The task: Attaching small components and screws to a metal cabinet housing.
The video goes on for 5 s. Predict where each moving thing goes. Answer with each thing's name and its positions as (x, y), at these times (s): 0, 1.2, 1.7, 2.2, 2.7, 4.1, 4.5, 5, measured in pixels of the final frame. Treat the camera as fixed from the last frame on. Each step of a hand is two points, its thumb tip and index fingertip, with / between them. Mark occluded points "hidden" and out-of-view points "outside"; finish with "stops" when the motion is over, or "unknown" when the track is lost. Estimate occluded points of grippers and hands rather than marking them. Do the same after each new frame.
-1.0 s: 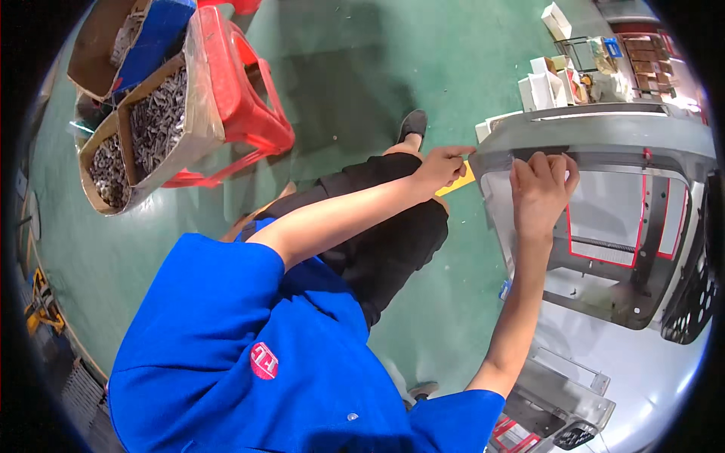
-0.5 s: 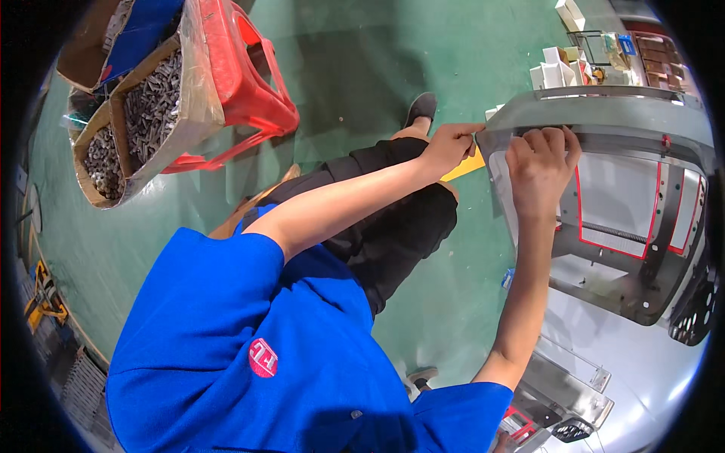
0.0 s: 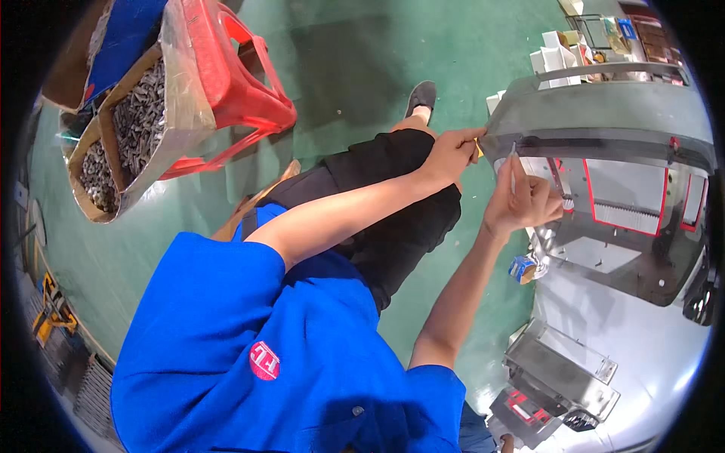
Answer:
grey metal cabinet housing with red-edged openings: (606, 181) (621, 217) (635, 204) (635, 204) (631, 93) outside stops
handful of small grey screws: hidden hidden hidden hidden (517, 132) (491, 90) (465, 45) (480, 44)
left hand: (474, 144)/(486, 132) (464, 144)/(474, 131) (444, 162)/(460, 177) (486, 198)/(496, 201) (526, 125)/(531, 131) (512, 68)/(508, 94) (473, 39)/(485, 41) (493, 33)/(498, 44)
right hand: (509, 159)/(514, 156) (508, 157)/(521, 153) (433, 196)/(435, 191) (485, 222)/(491, 219) unknown

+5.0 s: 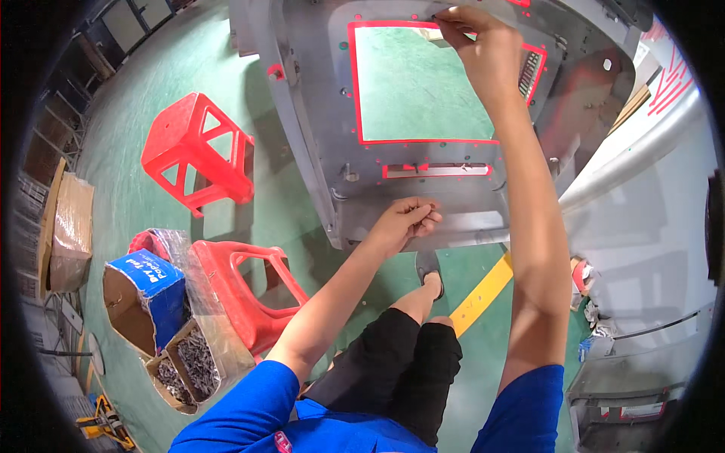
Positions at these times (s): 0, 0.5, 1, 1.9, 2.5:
handful of small grey screws: (421, 221) (406, 231) (392, 233) (386, 197) hidden
small grey screw: (435, 18) (425, 16) (401, 9) hidden hidden
left hand: (427, 204)/(438, 208) (411, 202)/(428, 222) (400, 201)/(416, 224) (385, 178)/(400, 184) (371, 168)/(382, 170)
right hand: (436, 28)/(437, 24) (434, 36)/(430, 21) (408, 19)/(413, 14) (335, 102)/(336, 93) (290, 89)/(281, 85)

